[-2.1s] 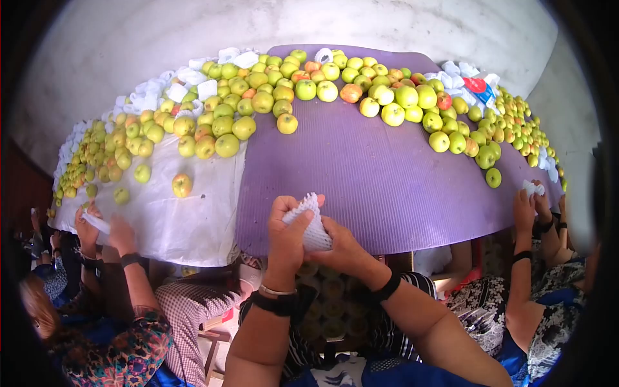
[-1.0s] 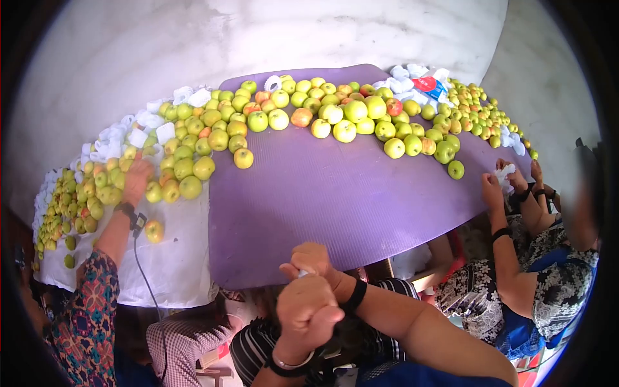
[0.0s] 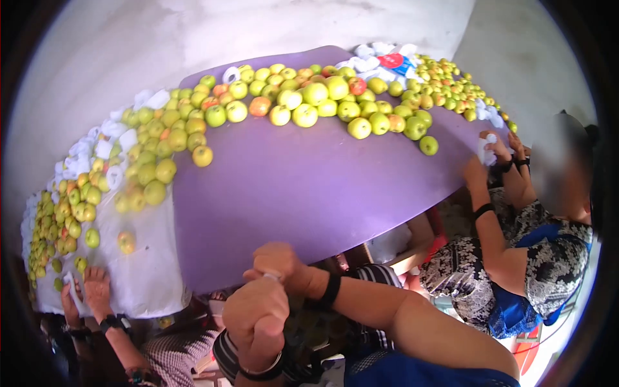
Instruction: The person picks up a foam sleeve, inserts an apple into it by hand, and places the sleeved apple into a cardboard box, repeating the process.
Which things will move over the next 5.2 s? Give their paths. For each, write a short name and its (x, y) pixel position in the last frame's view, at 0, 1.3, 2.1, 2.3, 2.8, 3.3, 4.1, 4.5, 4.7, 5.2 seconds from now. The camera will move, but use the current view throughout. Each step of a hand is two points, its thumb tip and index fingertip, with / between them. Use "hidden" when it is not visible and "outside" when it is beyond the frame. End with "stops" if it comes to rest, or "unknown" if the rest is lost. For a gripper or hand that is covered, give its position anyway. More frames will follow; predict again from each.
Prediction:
white foam net sleeve: (272, 278) (241, 247) (226, 238) (224, 237) (226, 234) (217, 237) (212, 238) (217, 233) (216, 229) (234, 230)
yellow-green apple with orange blush: (289, 100) (289, 100) (289, 100) (289, 100) (286, 99) (282, 132) (258, 225) (256, 259) (255, 250) (258, 233)
left hand: (279, 325)/(277, 323) (219, 250)/(223, 245) (209, 247)/(209, 245) (209, 246)/(208, 244) (210, 243)/(209, 241) (201, 245)/(200, 243) (208, 240)/(204, 244) (222, 240)/(215, 243) (231, 237)/(226, 239) (234, 238)/(231, 236)
right hand: (247, 273)/(269, 272) (259, 248)/(261, 220) (310, 114)/(330, 90) (304, 106)/(319, 80) (287, 105)/(279, 94) (291, 118)/(275, 129) (275, 221)/(251, 215) (269, 270)/(238, 238) (270, 256)/(240, 242) (262, 252)/(254, 217)

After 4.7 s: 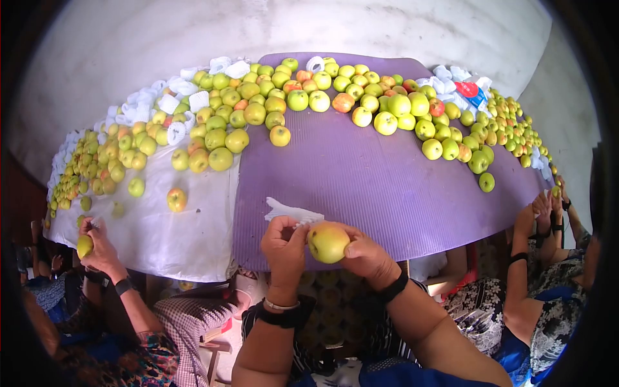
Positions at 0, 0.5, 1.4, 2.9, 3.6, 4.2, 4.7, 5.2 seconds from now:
white foam net sleeve: (293, 212) (308, 217) (311, 217) (324, 208) (327, 209) (323, 213) (330, 221) (336, 223)
yellow-green apple with orange blush: (328, 242) (330, 226) (325, 228) (327, 223) (333, 219) (313, 222) (319, 228) (326, 231)
left hand: (303, 223)/(297, 224) (306, 225)/(303, 222) (327, 236)/(309, 215) (325, 234)/(309, 216) (318, 232)/(314, 230) (318, 228)/(302, 207) (309, 225)/(312, 214) (320, 229)/(316, 214)
right hand: (346, 251)/(312, 230) (332, 245)/(329, 209) (329, 242)/(334, 208) (342, 228)/(344, 208) (339, 230)/(344, 201) (328, 247)/(333, 219) (354, 218)/(362, 208) (348, 223)/(351, 213)

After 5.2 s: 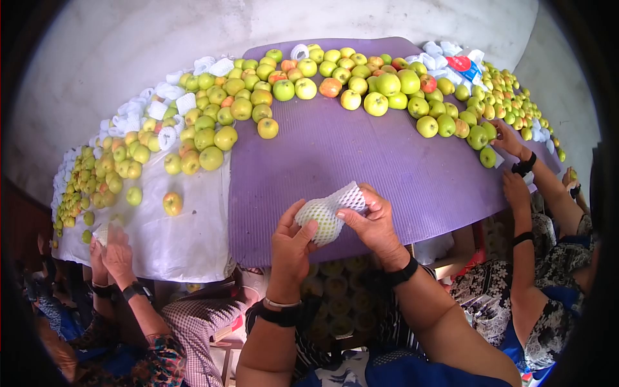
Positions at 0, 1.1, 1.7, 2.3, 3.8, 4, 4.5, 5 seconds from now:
white foam net sleeve: (327, 213) (317, 205) (317, 211) (329, 223) (315, 225) (318, 227) (323, 238) (317, 311)
yellow-green apple with orange blush: (318, 222) (314, 210) (318, 212) (334, 223) (321, 222) (326, 226) (328, 236) (321, 308)
left hand: (311, 221)/(307, 205) (305, 222)/(306, 197) (294, 218)/(302, 195) (316, 223)/(320, 206) (289, 217)/(312, 209) (295, 215)/(317, 212) (294, 219)/(313, 224) (240, 228)/(265, 226)
right hand: (340, 212)/(341, 201) (317, 229)/(313, 214) (342, 216)/(348, 210) (345, 209)/(343, 199) (329, 234)/(336, 185) (320, 254)/(320, 194) (325, 258)/(319, 213) (314, 323)/(309, 297)

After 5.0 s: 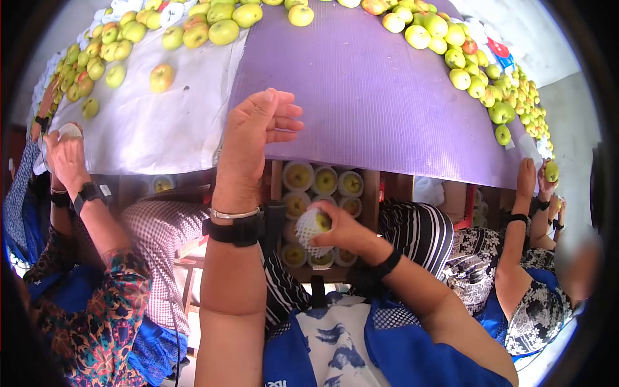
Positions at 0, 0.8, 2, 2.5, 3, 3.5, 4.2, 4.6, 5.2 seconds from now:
white foam net sleeve: (311, 230) (323, 204) hidden (325, 208) stops
yellow-green apple with orange blush: (317, 227) (324, 204) hidden (325, 208) stops
white foam net sleeve: hidden hidden hidden hidden hidden hidden hidden (460, 207) (361, 112)
left hand: (263, 90)/(291, 100) (251, 95)/(273, 102) (279, 98)/(297, 103) (302, 100)/(316, 109) (324, 95)/(335, 105) (340, 101)/(347, 110) (345, 104)/(349, 110) (370, 122)/(371, 114) (352, 108)/(352, 94)
right hand: (312, 244)/(307, 211) (318, 185)/(333, 168) (315, 188)/(340, 165) (419, 129)/(419, 120) (455, 192)/(449, 197) (422, 198)/(422, 194) (416, 197)/(417, 198) (483, 203)/(467, 210) (386, 98)/(367, 100)

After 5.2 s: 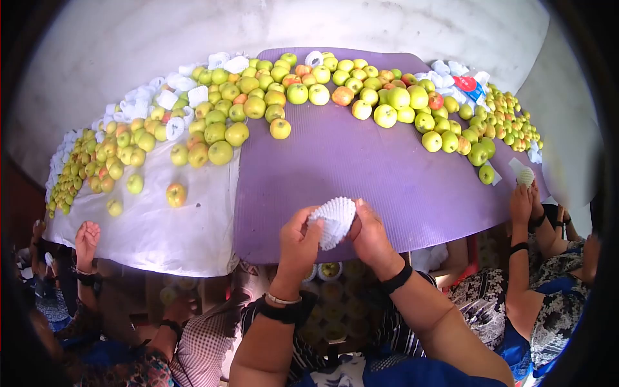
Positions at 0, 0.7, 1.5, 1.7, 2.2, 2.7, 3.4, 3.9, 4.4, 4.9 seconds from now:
white foam net sleeve: (333, 222) (340, 221) (333, 227) (331, 228) (323, 225) (316, 239) (333, 244) (347, 249) (347, 257) (338, 234)
left hand: (323, 222)/(323, 209) (306, 211)/(319, 208) (327, 220)/(320, 207) (326, 222)/(321, 216) (335, 226)/(323, 215) (325, 228)/(320, 215) (365, 271)/(349, 286) (375, 276)/(357, 291) (336, 272)/(335, 291) (331, 239)/(328, 229)
right hand: (353, 203)/(339, 207) (354, 207)/(346, 203) (356, 205)/(355, 196) (334, 237)/(338, 200) (322, 258)/(314, 242) (324, 248)/(318, 238) (312, 244)/(331, 248) (314, 242)/(332, 247) (316, 251)/(335, 252) (331, 236)/(338, 235)

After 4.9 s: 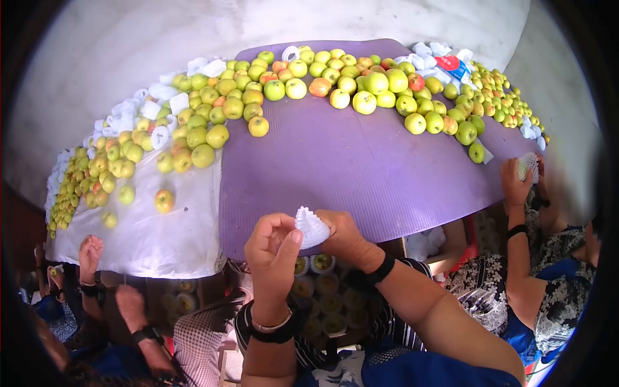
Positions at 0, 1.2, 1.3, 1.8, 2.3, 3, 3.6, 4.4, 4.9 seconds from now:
white foam net sleeve: (310, 228) (281, 217) (282, 216) (283, 213) (262, 211) (276, 195) (291, 204) (305, 199) (299, 199)
yellow-green apple with red blush: (415, 123) (413, 126) (411, 130) (360, 176) (311, 199) (303, 234) (314, 209) (322, 207) (313, 214)
left hand: (296, 234)/(293, 224) (256, 222)/(257, 218) (257, 222)/(259, 218) (262, 220)/(260, 215) (248, 215)/(242, 215) (280, 211)/(270, 215) (292, 217)/(289, 210) (309, 226)/(310, 219) (298, 217)/(294, 213)
right hand: (308, 230)/(316, 228) (405, 128)/(419, 113) (403, 130)/(417, 119) (358, 192)/(361, 157) (325, 205)/(306, 182) (323, 247)/(292, 219) (313, 224)/(310, 191) (313, 219)/(325, 186) (310, 224)/(317, 191)

